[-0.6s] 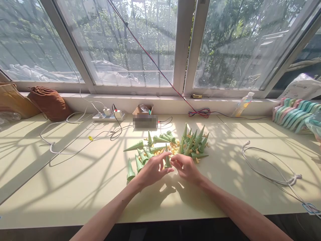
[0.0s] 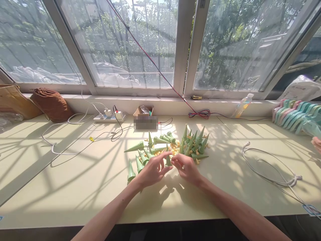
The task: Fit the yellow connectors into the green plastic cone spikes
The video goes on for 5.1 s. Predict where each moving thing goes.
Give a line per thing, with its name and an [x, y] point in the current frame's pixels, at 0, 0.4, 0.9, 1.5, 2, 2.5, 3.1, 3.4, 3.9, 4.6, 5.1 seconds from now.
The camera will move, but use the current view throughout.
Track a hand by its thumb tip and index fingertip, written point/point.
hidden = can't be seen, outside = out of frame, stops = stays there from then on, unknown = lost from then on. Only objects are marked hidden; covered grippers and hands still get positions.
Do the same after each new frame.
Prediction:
left hand: [171, 167]/[173, 155] [171, 167]/[173, 155] [170, 168]/[173, 157] [170, 168]/[174, 155] [170, 167]/[168, 145] [171, 166]/[172, 156] [169, 165]/[173, 157] [169, 165]/[173, 158] stops

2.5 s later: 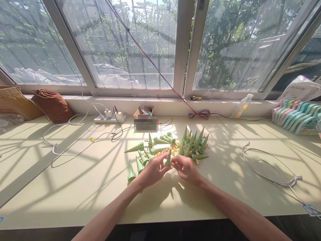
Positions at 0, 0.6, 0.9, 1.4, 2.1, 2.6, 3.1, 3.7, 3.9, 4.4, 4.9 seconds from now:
left hand: [171, 166]/[173, 156] [170, 166]/[173, 157] [169, 166]/[173, 158] [169, 166]/[173, 158] [170, 169]/[172, 159] [169, 170]/[172, 160] [169, 170]/[172, 161] [169, 170]/[172, 161] [169, 170]/[172, 161] [170, 170]/[172, 161] [171, 168]/[173, 164]

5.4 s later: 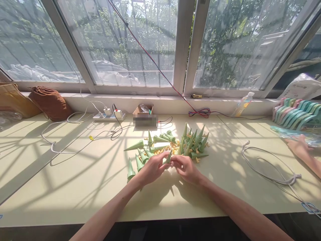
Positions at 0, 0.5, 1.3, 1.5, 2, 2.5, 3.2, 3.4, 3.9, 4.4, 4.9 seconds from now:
green plastic cone spike: [169, 159] [167, 158] [168, 158] [168, 158] [167, 157] [167, 159] [166, 162] [166, 162] [167, 164] stops
left hand: [170, 165]/[173, 157] [168, 160]/[169, 157] [168, 162]/[173, 157] [168, 162]/[173, 157] [168, 163]/[172, 159] [168, 157]/[170, 158] [168, 154]/[169, 156] [168, 154]/[169, 156] [170, 157]/[171, 160] stops

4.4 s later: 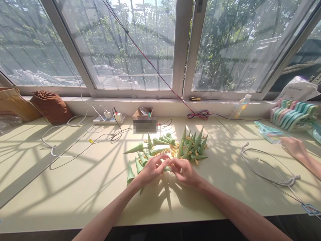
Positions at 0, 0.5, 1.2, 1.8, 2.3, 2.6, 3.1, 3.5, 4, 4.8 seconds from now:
green plastic cone spike: [168, 168] [168, 169] [170, 174] [170, 175] [167, 186] [168, 176] [168, 168] [169, 166] [169, 165] [168, 161]
left hand: [169, 160]/[171, 162] [170, 160]/[170, 162] [170, 163]/[171, 164] [170, 163]/[172, 164] [171, 172]/[171, 170] [171, 163]/[171, 160] [172, 166]/[171, 159] [171, 164]/[170, 159] [171, 165]/[171, 163] [163, 154]/[169, 157]
right hand: [171, 168]/[169, 169] [170, 168]/[169, 170] [171, 169]/[170, 172] [172, 170]/[171, 173] [171, 174]/[170, 176] [171, 166]/[170, 170] [171, 162]/[172, 169] [173, 159]/[173, 166] [173, 159]/[173, 163] [175, 162]/[172, 163]

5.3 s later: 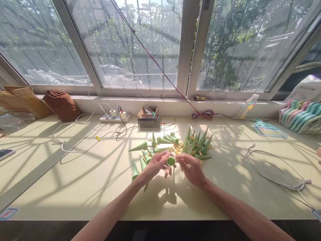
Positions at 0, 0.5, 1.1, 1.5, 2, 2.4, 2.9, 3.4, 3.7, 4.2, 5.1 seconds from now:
green plastic cone spike: [171, 161] [172, 158] [175, 153] [170, 158] [171, 163] [174, 164] [174, 165] [174, 163] [173, 162] [171, 157] [171, 155]
left hand: [170, 154]/[175, 159] [173, 164]/[172, 151] [167, 152]/[170, 154] [170, 152]/[174, 159] [172, 156]/[174, 161] [173, 160]/[174, 159] [174, 165]/[173, 155] [174, 163]/[172, 151] [175, 164]/[174, 153] [174, 163]/[174, 153] [169, 151]/[172, 157]

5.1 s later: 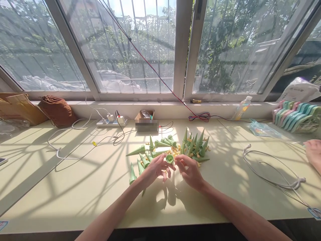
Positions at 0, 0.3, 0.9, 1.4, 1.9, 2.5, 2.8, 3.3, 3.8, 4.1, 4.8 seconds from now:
green plastic cone spike: [170, 159] [168, 162] [173, 165] [170, 158] [170, 159] [170, 161] [170, 160] [169, 162] [170, 163] [171, 162] [173, 166]
left hand: [166, 155]/[170, 160] [169, 156]/[170, 163] [172, 167]/[172, 156] [172, 165]/[167, 148] [172, 165]/[174, 162] [170, 162]/[172, 165] [166, 157]/[169, 163] [167, 156]/[171, 161] [169, 158]/[172, 161] [169, 160]/[172, 159] [172, 168]/[171, 156]

